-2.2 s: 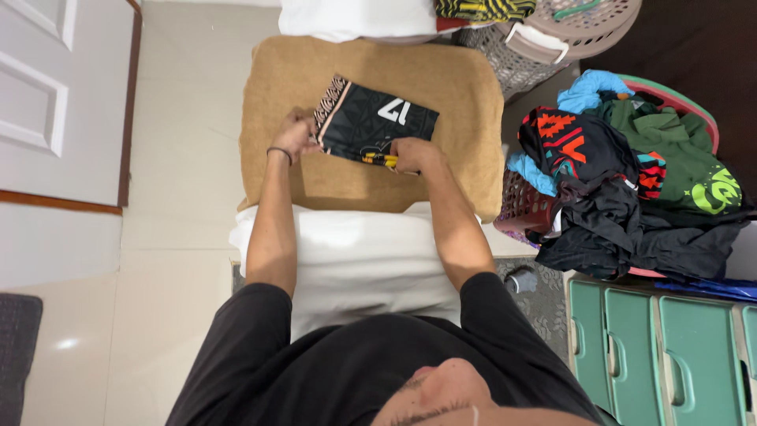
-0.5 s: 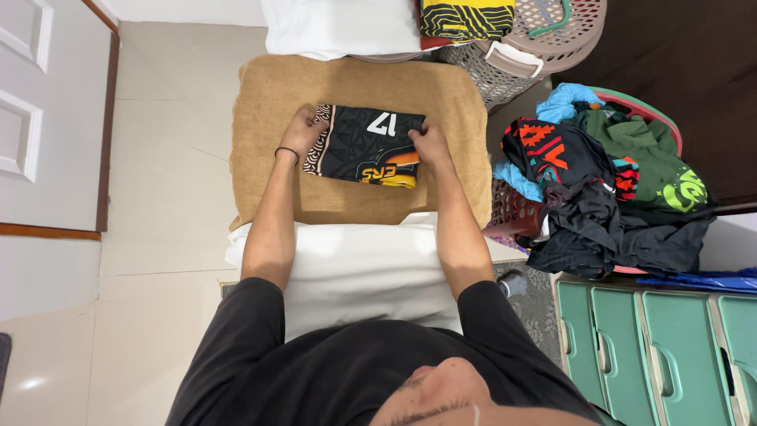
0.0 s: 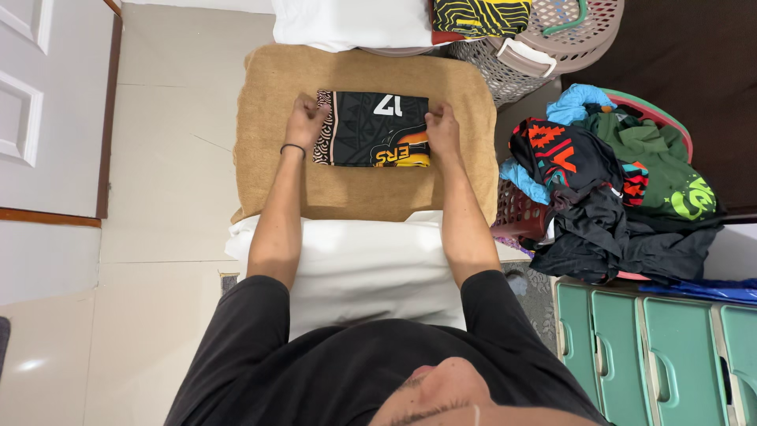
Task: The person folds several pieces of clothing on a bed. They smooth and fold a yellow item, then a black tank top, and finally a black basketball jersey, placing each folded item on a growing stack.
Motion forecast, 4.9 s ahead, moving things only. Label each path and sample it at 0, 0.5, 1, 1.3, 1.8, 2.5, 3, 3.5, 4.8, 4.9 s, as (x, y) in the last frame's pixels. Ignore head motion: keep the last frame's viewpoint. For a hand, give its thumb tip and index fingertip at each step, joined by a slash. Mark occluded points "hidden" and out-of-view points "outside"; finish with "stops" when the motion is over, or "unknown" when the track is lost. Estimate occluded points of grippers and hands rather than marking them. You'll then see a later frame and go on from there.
left hand: (326, 108)/(314, 110) (363, 130)/(359, 105) (367, 135)/(361, 105) (368, 135)/(361, 105) (378, 134)/(375, 104) (377, 136)/(376, 104) (378, 134)/(375, 103) (371, 124)/(375, 96) (367, 117)/(365, 94) (359, 106)/(357, 84)
right hand: (429, 113)/(438, 102) (368, 137)/(383, 105) (369, 136)/(384, 107) (374, 133)/(388, 107) (386, 117)/(393, 94) (380, 119)/(386, 97) (373, 123)/(379, 96) (377, 124)/(381, 97) (406, 105)/(409, 94) (410, 102)/(415, 91)

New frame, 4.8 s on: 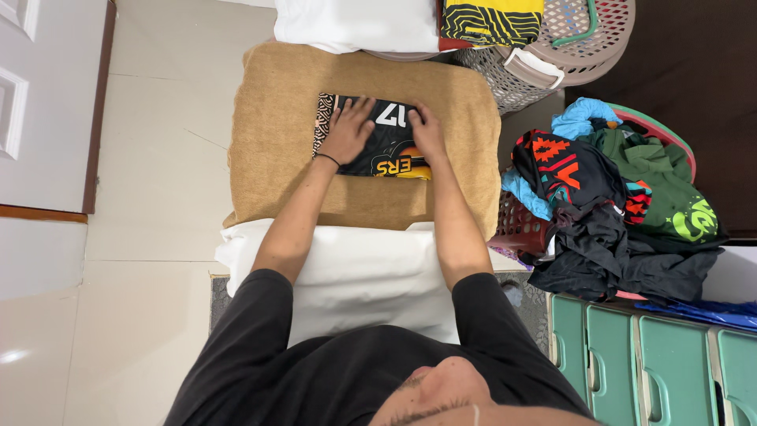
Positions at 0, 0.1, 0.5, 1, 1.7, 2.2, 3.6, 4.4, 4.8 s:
left hand: (372, 124)/(371, 100) (364, 111)/(363, 90) (367, 124)/(362, 96) (366, 126)/(362, 97) (368, 125)/(366, 97) (373, 125)/(366, 98) (393, 129)/(393, 117) (349, 120)/(333, 94) (336, 132)/(322, 122)
right hand: (411, 112)/(414, 102) (416, 110)/(420, 99) (371, 131)/(380, 101) (373, 134)/(376, 98) (401, 120)/(416, 97) (408, 117)/(417, 100) (409, 135)/(422, 113) (418, 133)/(438, 128) (412, 145)/(423, 149)

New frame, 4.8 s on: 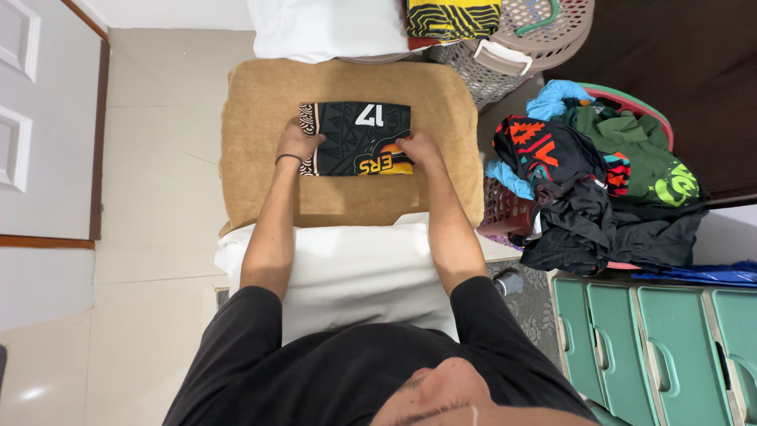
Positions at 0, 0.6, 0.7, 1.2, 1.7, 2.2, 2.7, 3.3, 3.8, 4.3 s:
black number 17 basketball shorts: (356, 140) (375, 135) (382, 127) (452, 14) outside outside (466, 47) stops
black Disaster basketball jersey: (549, 155) (549, 155) (549, 155) (549, 155) (549, 155) (549, 155) (549, 155) (539, 137) (417, 142) (385, 122)
left hand: (322, 136)/(307, 128) (328, 128)/(330, 116) (335, 121)/(335, 106) outside outside outside (499, 155)/(504, 129) (508, 187)/(504, 135) (399, 92)/(388, 63) unknown
right hand: (398, 142)/(409, 145) (425, 129)/(412, 130) (440, 123)/(426, 120) (503, 54)/(487, 38) outside (460, 39)/(469, 29) (529, 151)/(549, 135) (600, 136)/(595, 127) (583, 148)/(564, 136) (528, 115)/(511, 98)

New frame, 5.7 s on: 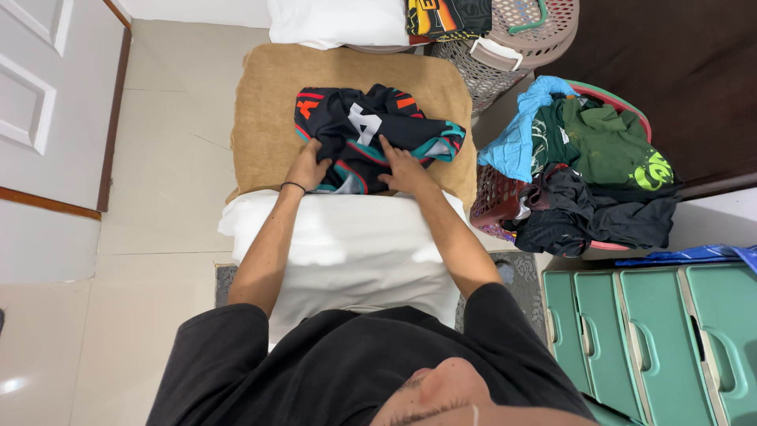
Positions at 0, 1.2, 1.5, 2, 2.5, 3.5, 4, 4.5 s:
black Disaster basketball jersey: (370, 133) (367, 130) (373, 136) (351, 131) (388, 126) (400, 131) (408, 69) (399, 69)
left hand: (330, 160)/(320, 144) (316, 145)/(313, 134) (298, 128)/(306, 130) (314, 147)/(299, 145) (279, 116)/(283, 114) (338, 129)/(331, 118) (243, 4)/(246, 11) outside/(236, 10)
right hand: (382, 177)/(383, 140) (426, 141)/(419, 132) (437, 119)/(428, 106) (419, 156)/(425, 153) (522, 100)/(512, 93) (491, 105)/(497, 82) (577, 35)/(580, 16) (582, 34)/(591, 27)

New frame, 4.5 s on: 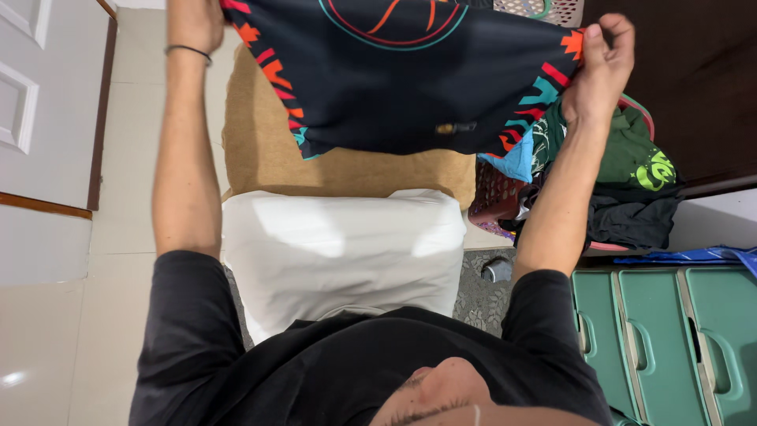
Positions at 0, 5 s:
black Disaster basketball jersey: (396, 65) (410, 50)
right hand: (594, 29)/(603, 22) (595, 28)/(617, 12)

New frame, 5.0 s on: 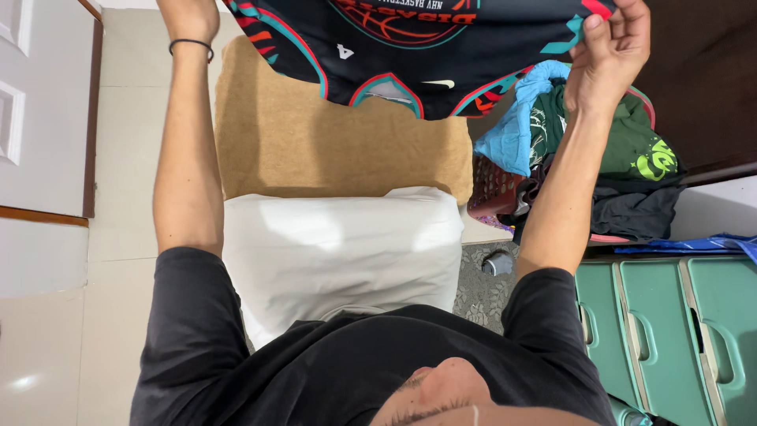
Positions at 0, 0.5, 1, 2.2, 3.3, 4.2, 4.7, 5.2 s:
black Disaster basketball jersey: (402, 41) (396, 49) (394, 40) (350, 98) (348, 105) stops
right hand: (594, 13)/outside (578, 24)/(591, 19) (590, 23)/(601, 22) (468, 33)/(474, 30) (437, 54)/(457, 40) (407, 53)/(426, 33) (372, 54)/(386, 28) (396, 50)/(414, 27)

